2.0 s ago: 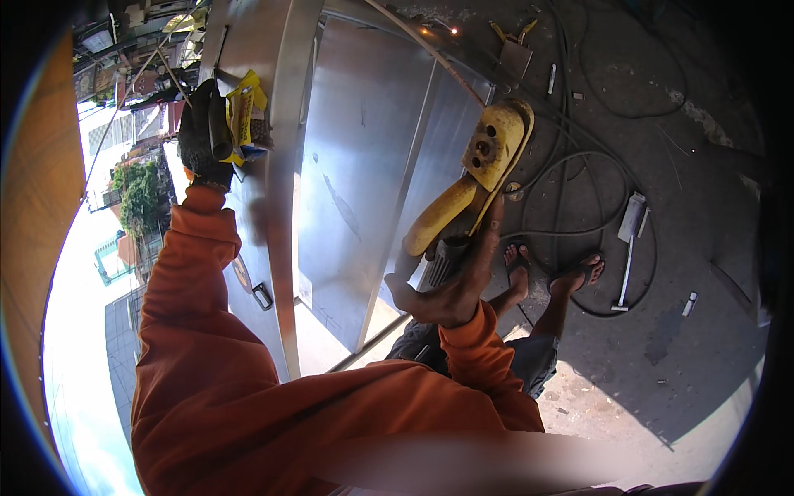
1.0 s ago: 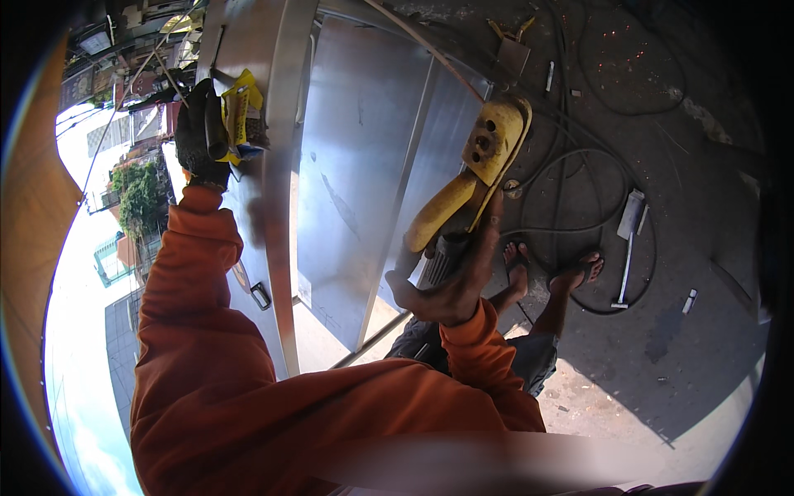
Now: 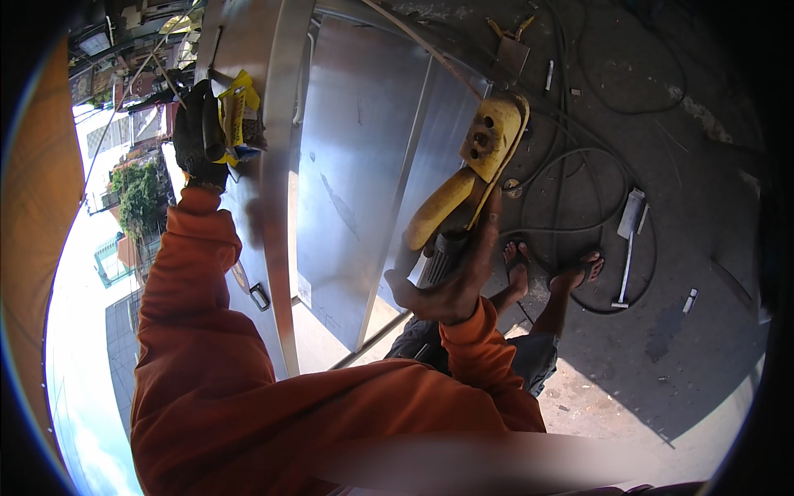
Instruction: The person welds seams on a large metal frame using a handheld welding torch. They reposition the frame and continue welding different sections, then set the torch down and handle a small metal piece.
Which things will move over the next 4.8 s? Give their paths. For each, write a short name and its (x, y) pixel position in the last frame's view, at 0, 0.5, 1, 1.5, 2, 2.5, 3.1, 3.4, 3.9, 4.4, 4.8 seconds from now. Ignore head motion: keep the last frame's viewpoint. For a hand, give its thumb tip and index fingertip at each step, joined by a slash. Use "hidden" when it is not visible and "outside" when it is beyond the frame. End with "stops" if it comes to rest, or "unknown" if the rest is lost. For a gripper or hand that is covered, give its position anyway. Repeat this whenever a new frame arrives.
yellow welding electrode holder: (473, 177) (482, 179) (472, 173) (481, 177) (476, 175) (485, 179) (478, 173) (490, 184) (480, 176) (493, 187) (482, 178)
right hand: (398, 272)/(493, 189) (390, 266)/(503, 186) (393, 271)/(491, 182) (396, 273)/(498, 189) (396, 269)/(497, 188) (396, 270)/(505, 186) (399, 267)/(495, 181) (395, 267)/(513, 194) (400, 271)/(494, 185) (397, 272)/(507, 194) (402, 272)/(498, 192)

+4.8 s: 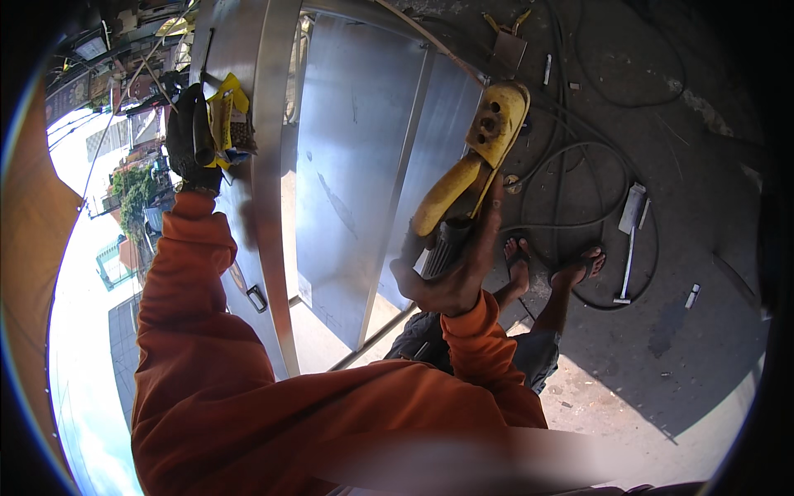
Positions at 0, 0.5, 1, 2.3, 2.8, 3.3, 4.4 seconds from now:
yellow welding electrode holder: (479, 164) (511, 175) (609, 126) hidden hidden hidden hidden
left hand: (194, 111)/(197, 92) (215, 113)/(206, 91) (220, 103)/(223, 93) (259, 138)/(245, 123) unknown
right hand: (399, 264)/(496, 178) (385, 265)/(524, 187) (448, 319)/(629, 157) unknown

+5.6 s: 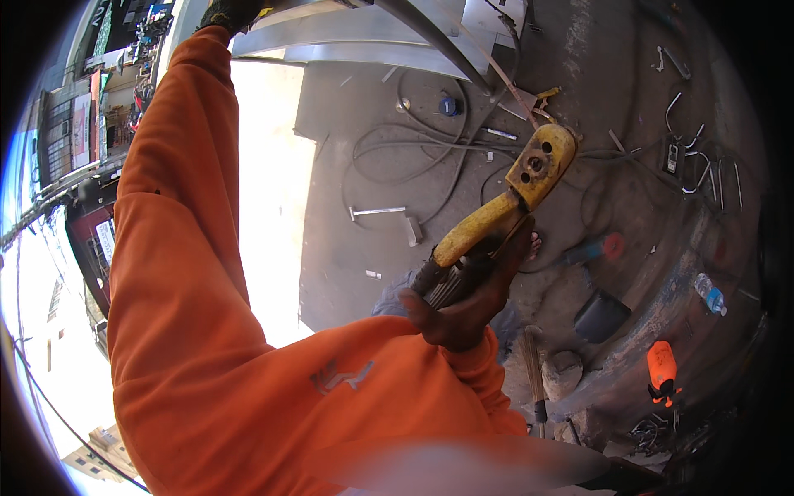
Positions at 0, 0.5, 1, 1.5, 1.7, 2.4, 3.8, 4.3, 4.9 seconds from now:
yellow welding electrode holder: (507, 210) (463, 197) (459, 190) (457, 185) (457, 185) (460, 189) (460, 188) (458, 182) (460, 189)
right hand: (397, 295)/(527, 217) (370, 280)/(484, 207) (367, 272)/(482, 200) (372, 268)/(478, 196) stops

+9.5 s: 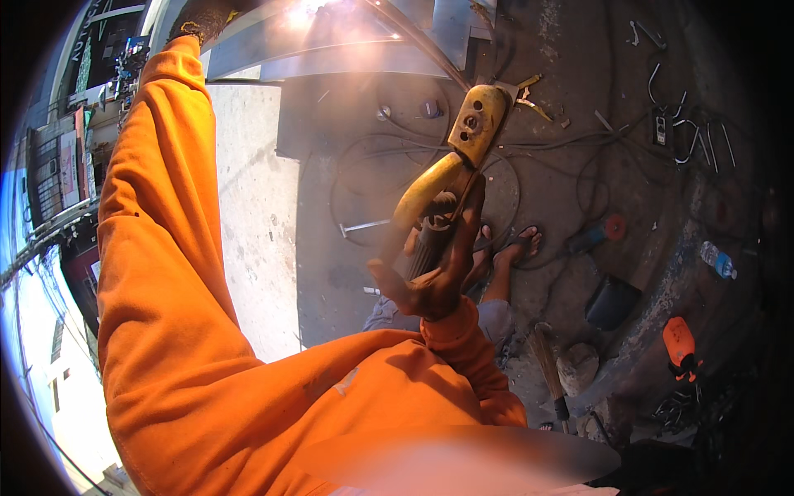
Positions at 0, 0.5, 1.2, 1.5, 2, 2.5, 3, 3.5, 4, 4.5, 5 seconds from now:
yellow welding electrode holder: (459, 170) (457, 164) (464, 165) (456, 162) (453, 159) (454, 159) (485, 162) (466, 148) (465, 143) (461, 139) (458, 136)
right hand: (370, 262)/(481, 180) (374, 261)/(473, 173) (377, 257)/(476, 175) (376, 256)/(473, 172) (373, 257)/(474, 172) (375, 254)/(471, 170) (378, 239)/(504, 176) (384, 248)/(484, 157) (389, 251)/(482, 150) (389, 247)/(480, 147) (388, 246)/(480, 143)

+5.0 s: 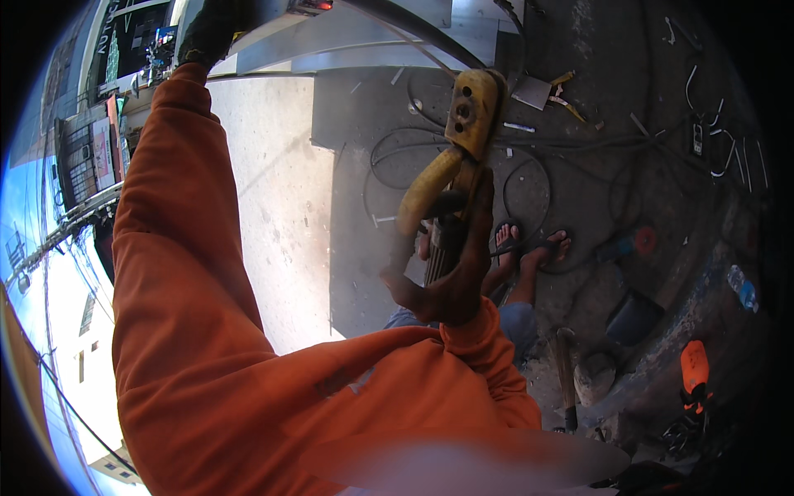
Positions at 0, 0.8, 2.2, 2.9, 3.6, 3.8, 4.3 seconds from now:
yellow welding electrode holder: (459, 162) (461, 163) (474, 162) (462, 160) (461, 157) (476, 163) (462, 156)

